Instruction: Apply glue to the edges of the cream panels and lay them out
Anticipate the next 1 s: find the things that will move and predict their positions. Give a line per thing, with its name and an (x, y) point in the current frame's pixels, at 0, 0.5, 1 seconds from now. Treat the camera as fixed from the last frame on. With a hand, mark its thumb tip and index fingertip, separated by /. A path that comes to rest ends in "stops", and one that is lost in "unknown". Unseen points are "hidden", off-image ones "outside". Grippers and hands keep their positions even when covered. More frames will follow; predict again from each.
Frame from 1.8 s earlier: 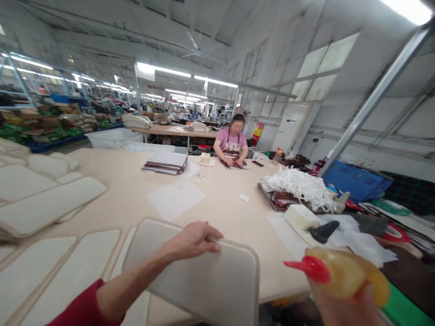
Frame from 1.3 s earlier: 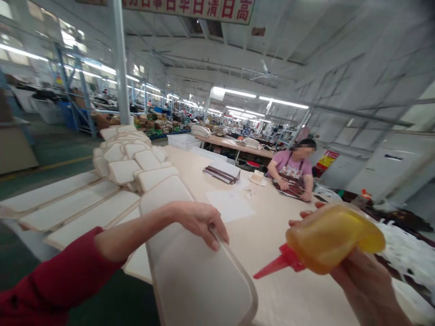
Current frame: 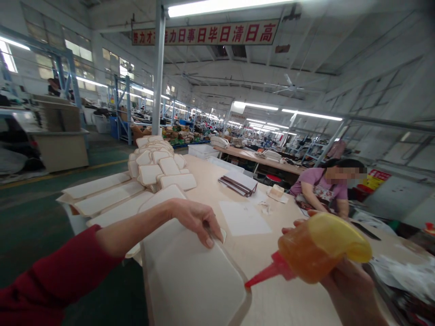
cream panel with tan edging: (190, 279) (183, 266) (175, 264)
yellow glue bottle with red nozzle: (318, 248) (317, 252) (309, 252)
left hand: (214, 254)/(221, 251) (205, 235)/(209, 238) (200, 231)/(198, 236)
right hand: (336, 246)/(311, 215) (323, 254)/(317, 226) (314, 253)/(308, 225)

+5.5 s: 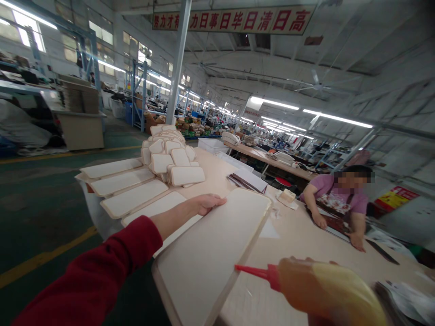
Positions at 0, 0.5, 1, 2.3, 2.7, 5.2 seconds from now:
cream panel with tan edging: (212, 252) (219, 243) (219, 237) (217, 217) (220, 217) (198, 243)
yellow glue bottle with red nozzle: hidden hidden hidden (304, 301) (305, 300) (337, 277)
left hand: (233, 201)/(225, 205) (230, 198)/(227, 202) (225, 196)/(226, 200) (204, 189)/(208, 190) (202, 190)/(206, 191) (218, 218)/(215, 220)

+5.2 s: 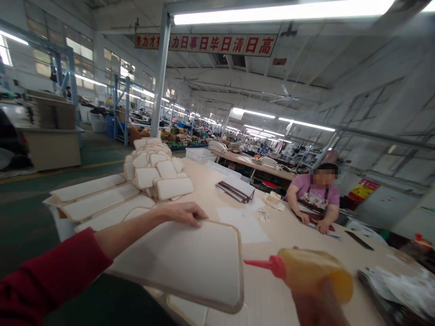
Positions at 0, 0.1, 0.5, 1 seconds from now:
cream panel with tan edging: (184, 260) (183, 267) (180, 270) (180, 269)
yellow glue bottle with red nozzle: (311, 273) (307, 267) (310, 273) (313, 284)
right hand: (329, 276)/(317, 255) (321, 265)/(315, 246) (318, 273)/(308, 246) (319, 278)/(309, 254)

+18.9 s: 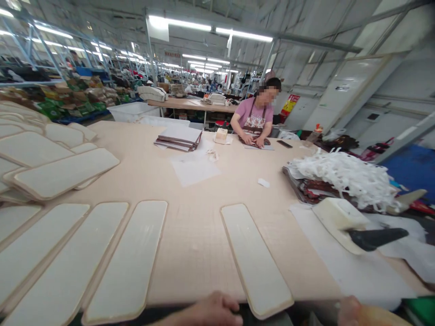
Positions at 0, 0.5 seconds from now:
cream panel with tan edging: (253, 254) (244, 257)
left hand: (249, 279)/(240, 269) (238, 310)/(240, 307)

